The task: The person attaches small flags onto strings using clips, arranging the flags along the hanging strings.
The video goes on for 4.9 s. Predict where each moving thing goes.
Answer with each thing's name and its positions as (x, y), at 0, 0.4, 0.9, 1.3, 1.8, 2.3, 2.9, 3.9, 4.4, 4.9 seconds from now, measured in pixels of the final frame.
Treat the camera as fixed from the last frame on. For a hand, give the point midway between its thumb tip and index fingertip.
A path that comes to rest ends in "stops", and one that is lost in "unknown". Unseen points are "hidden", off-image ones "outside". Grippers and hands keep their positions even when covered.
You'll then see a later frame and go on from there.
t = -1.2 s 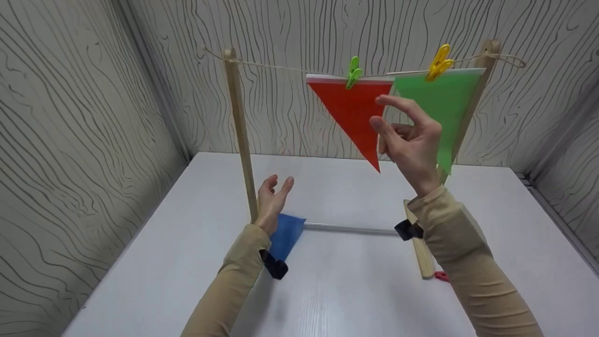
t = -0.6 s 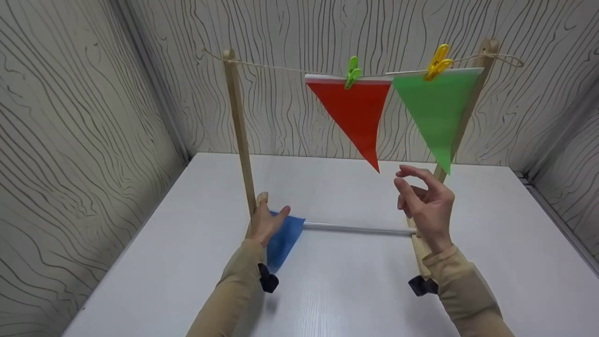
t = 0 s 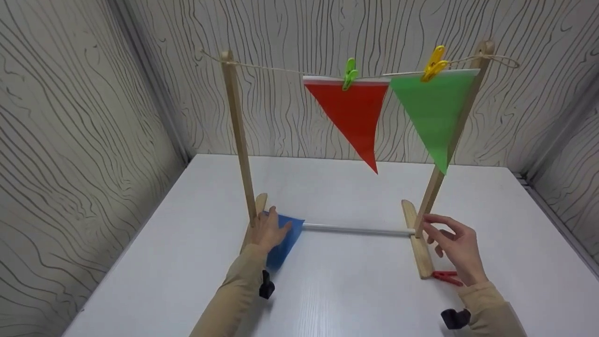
blue triangular flag: (285, 237) (285, 237) (285, 237) (285, 237) (284, 236) (284, 236) (284, 234) (282, 230) (282, 218) (288, 208)
red clothespin: (446, 277) (446, 277) (446, 277) (446, 277) (446, 277) (446, 277) (448, 275) (446, 260) (443, 245) (436, 236)
left hand: (289, 223) (287, 226) (289, 223) (288, 225) (288, 226) (286, 229) (285, 227) (286, 217) (286, 210) (286, 198)
right hand: (431, 230) (447, 246) (455, 267) (456, 276) (458, 281) (458, 282) (459, 282) (457, 263) (455, 247) (449, 238)

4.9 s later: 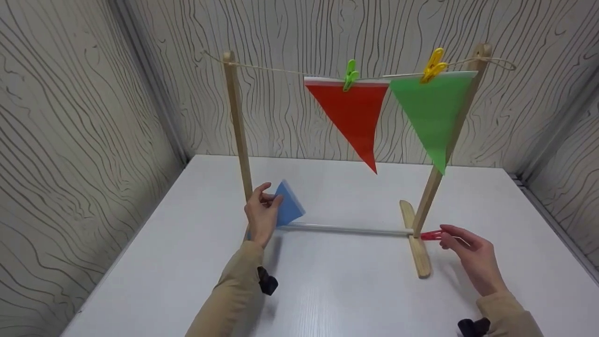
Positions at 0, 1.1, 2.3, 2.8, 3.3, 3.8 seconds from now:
blue triangular flag: (287, 208) (297, 200) (292, 171) (282, 148) (277, 134) (270, 121)
red clothespin: (434, 236) (393, 203) (372, 165) (359, 139) (345, 119) (326, 97)
left hand: (285, 199) (293, 190) (278, 159) (265, 138) (259, 123) (251, 108)
right hand: (447, 238) (409, 209) (391, 168) (377, 142) (367, 122) (348, 100)

